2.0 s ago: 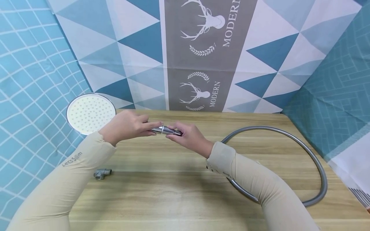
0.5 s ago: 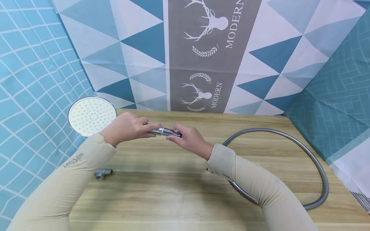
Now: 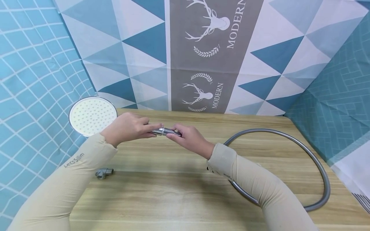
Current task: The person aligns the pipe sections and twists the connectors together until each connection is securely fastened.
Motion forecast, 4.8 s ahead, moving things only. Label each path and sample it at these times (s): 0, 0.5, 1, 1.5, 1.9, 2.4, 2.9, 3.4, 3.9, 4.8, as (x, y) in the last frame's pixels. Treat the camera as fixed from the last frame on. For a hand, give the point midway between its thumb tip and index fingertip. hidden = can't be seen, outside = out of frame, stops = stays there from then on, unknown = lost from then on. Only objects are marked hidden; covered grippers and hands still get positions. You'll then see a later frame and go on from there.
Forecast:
chrome shower head with white face: (97, 118) (99, 117) (100, 116) (99, 116) (101, 117) (101, 118) (101, 119) (102, 117) stops

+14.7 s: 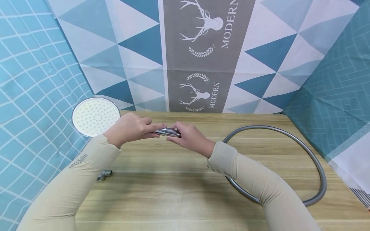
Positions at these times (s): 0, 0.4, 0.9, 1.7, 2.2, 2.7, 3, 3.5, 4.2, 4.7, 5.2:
chrome shower head with white face: (100, 118) (102, 120) (107, 118) (112, 129) (117, 138) (122, 142) stops
left hand: (158, 132) (158, 133) (155, 131) (152, 139) (151, 148) (150, 154) (151, 155) (152, 153) (113, 146) (99, 161) (102, 170)
right hand: (165, 137) (165, 138) (164, 135) (160, 142) (163, 151) (165, 154) (165, 156) (169, 145) (205, 145) (234, 146) (230, 153)

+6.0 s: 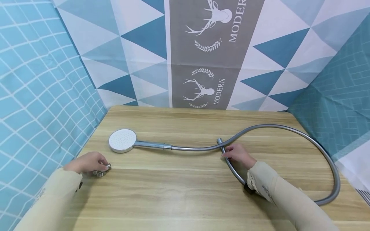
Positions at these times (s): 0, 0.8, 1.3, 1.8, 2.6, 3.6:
small metal angle valve: (102, 171) (101, 171) (104, 167) (105, 167) (113, 160) (128, 147)
left hand: (101, 169) (101, 170) (100, 172) (101, 174) (107, 168) (125, 153)
right hand: (221, 154) (226, 163) (224, 160) (227, 164) (230, 166) (216, 144)

